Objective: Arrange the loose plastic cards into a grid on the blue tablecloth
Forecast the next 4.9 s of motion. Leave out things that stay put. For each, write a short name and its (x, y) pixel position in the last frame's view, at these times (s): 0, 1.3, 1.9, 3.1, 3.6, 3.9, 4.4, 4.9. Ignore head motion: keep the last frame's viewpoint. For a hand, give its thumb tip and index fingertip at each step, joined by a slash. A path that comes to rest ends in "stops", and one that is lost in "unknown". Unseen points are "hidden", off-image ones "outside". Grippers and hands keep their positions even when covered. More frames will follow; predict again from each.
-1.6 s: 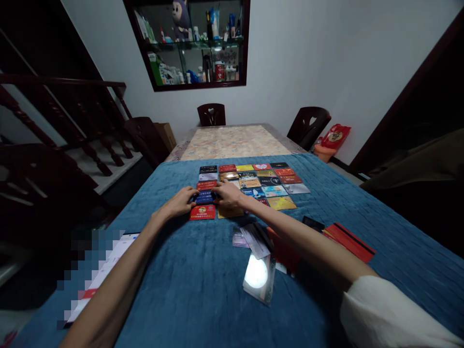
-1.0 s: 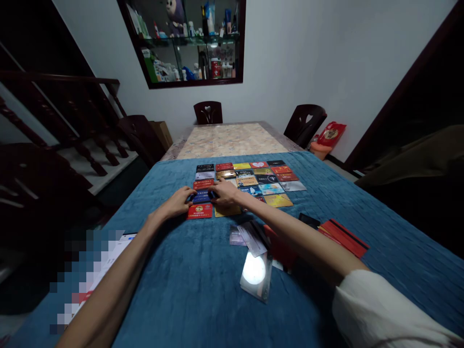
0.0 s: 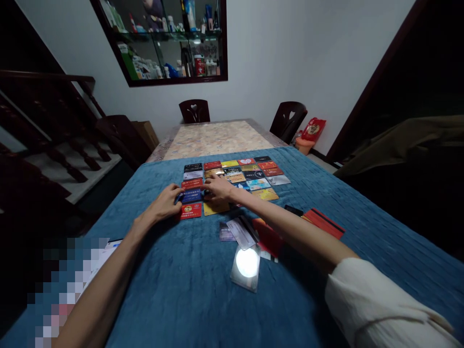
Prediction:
red card with round logo: (268, 239) (268, 239) (275, 237) (275, 228) (270, 221) (270, 219) (270, 218) (268, 216)
left hand: (179, 203)/(186, 193) (265, 239)/(262, 232) (285, 256)/(272, 237) (277, 236)/(277, 243) (262, 221)/(266, 228) (256, 223)/(268, 222) (255, 225)/(267, 216) (253, 220)/(265, 212)
right hand: (206, 198)/(201, 191) (272, 220)/(265, 219) (285, 240)/(268, 229) (286, 233)/(279, 232) (286, 218)/(273, 216) (287, 217)/(271, 212) (285, 214)/(272, 210) (278, 222)/(271, 206)

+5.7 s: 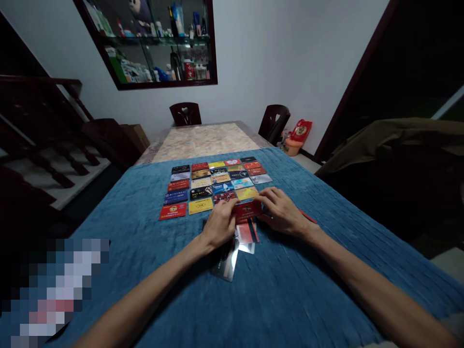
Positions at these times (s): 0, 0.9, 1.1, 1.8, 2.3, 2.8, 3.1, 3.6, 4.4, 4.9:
red card with round logo: (247, 210) (209, 211) (191, 210) (168, 212) (170, 213) stops
left hand: (233, 215)/(242, 204) (200, 220)/(205, 200) (183, 219)/(189, 201) (165, 218)/(168, 211) (166, 220)/(170, 212) (166, 218)/(169, 216) (166, 218)/(168, 217) (165, 219)/(168, 218) (163, 219)/(166, 218) (169, 215)/(172, 215)
right hand: (257, 212)/(251, 200) (222, 218)/(218, 202) (206, 220)/(203, 200) (181, 220)/(182, 206) (182, 220)/(186, 208) (183, 216)/(186, 212) (184, 215)/(186, 212) (183, 214)/(186, 212) (183, 215)/(185, 210) (208, 207)/(204, 208)

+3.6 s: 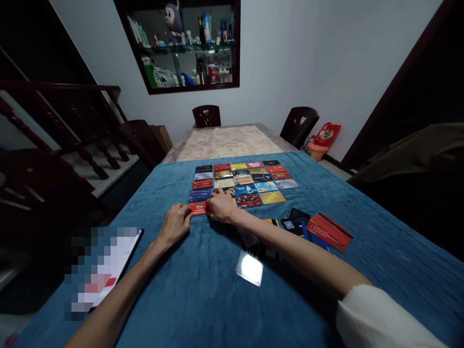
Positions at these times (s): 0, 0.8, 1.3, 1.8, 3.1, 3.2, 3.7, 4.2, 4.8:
silvery lavender card: (247, 237) (247, 237) (247, 237) (247, 237) (247, 231) (247, 231) (247, 225) (244, 223) (242, 222)
left hand: (190, 213)/(193, 213) (189, 213)/(191, 213) (196, 210)/(198, 211) (239, 232)/(239, 230) (243, 244)/(239, 241) (243, 244)/(239, 242) (236, 232)/(237, 236) (230, 222)/(238, 223) (224, 221)/(236, 214)
right hand: (208, 211)/(209, 209) (208, 212)/(209, 207) (233, 207)/(229, 207) (250, 219)/(242, 217) (260, 234)/(250, 231) (260, 234)/(250, 232) (255, 224)/(248, 224) (253, 221)/(243, 213) (253, 225)/(243, 211)

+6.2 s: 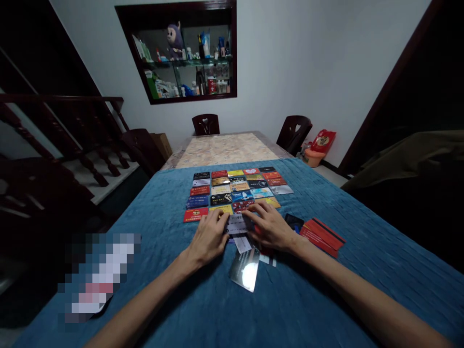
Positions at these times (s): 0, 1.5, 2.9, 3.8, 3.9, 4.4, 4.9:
silvery lavender card: (238, 223) (199, 180) (201, 181) (204, 180) stops
left hand: (225, 234)/(231, 216) (191, 188)/(195, 184) (193, 187)/(198, 185) (197, 182)/(199, 183) (200, 184)/(202, 186) (220, 200)/(223, 204) (261, 234)/(258, 237)
right hand: (249, 230)/(241, 214) (211, 185)/(208, 182) (209, 185)/(208, 184) (217, 181)/(215, 183) (220, 182)/(219, 184) (242, 198)/(242, 199) (268, 223)/(261, 224)

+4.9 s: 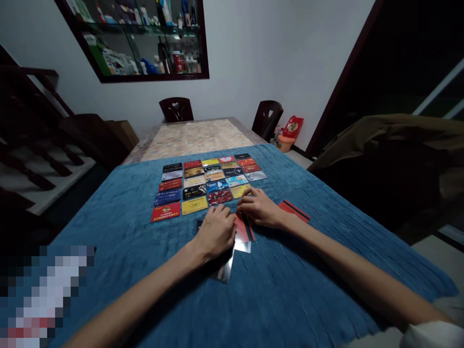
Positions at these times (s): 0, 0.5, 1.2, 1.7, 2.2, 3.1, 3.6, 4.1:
orange-red card with yellow lettering: (244, 228) (246, 227) (246, 222) (244, 220) (244, 214) (240, 213) stops
left hand: (235, 224)/(233, 227) (256, 239)/(245, 226) (253, 238)/(244, 224) (253, 236)/(244, 227) (235, 221)/(237, 226) (223, 216)/(232, 212) (220, 214)/(229, 210) (220, 213)/(228, 209)
right hand: (243, 213)/(236, 214) (247, 216)/(238, 216) (253, 217)/(242, 214) (251, 215)/(241, 214) (248, 210)/(245, 211) (252, 210)/(244, 206) (249, 214)/(242, 205) (248, 216)/(241, 201)

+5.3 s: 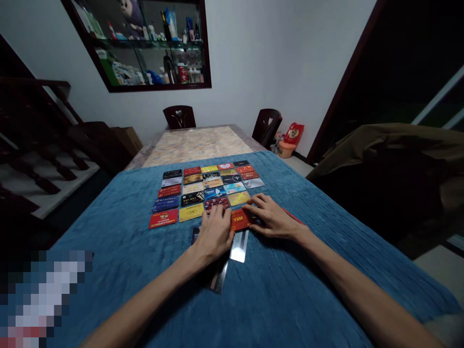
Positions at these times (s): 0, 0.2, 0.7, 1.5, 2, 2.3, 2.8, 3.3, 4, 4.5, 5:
orange-red card with yellow lettering: (239, 218) (239, 217) (248, 211) (263, 189) (265, 190) stops
left hand: (231, 230)/(232, 217) (232, 229)/(232, 215) (239, 224)/(237, 211) (256, 196)/(253, 193) (257, 196)/(255, 195) (257, 196)/(255, 196) (257, 197)/(256, 198) (254, 200)/(256, 201) (255, 199)/(257, 201) (264, 207)/(269, 204) (277, 224)/(275, 226)
right hand: (249, 225)/(239, 209) (250, 224)/(239, 208) (258, 218)/(247, 202) (268, 197)/(262, 186) (267, 197)/(262, 187) (268, 196)/(263, 188) (267, 196)/(263, 189) (268, 196)/(264, 190) (272, 195)/(267, 189) (283, 202)/(279, 201) (284, 220)/(282, 213)

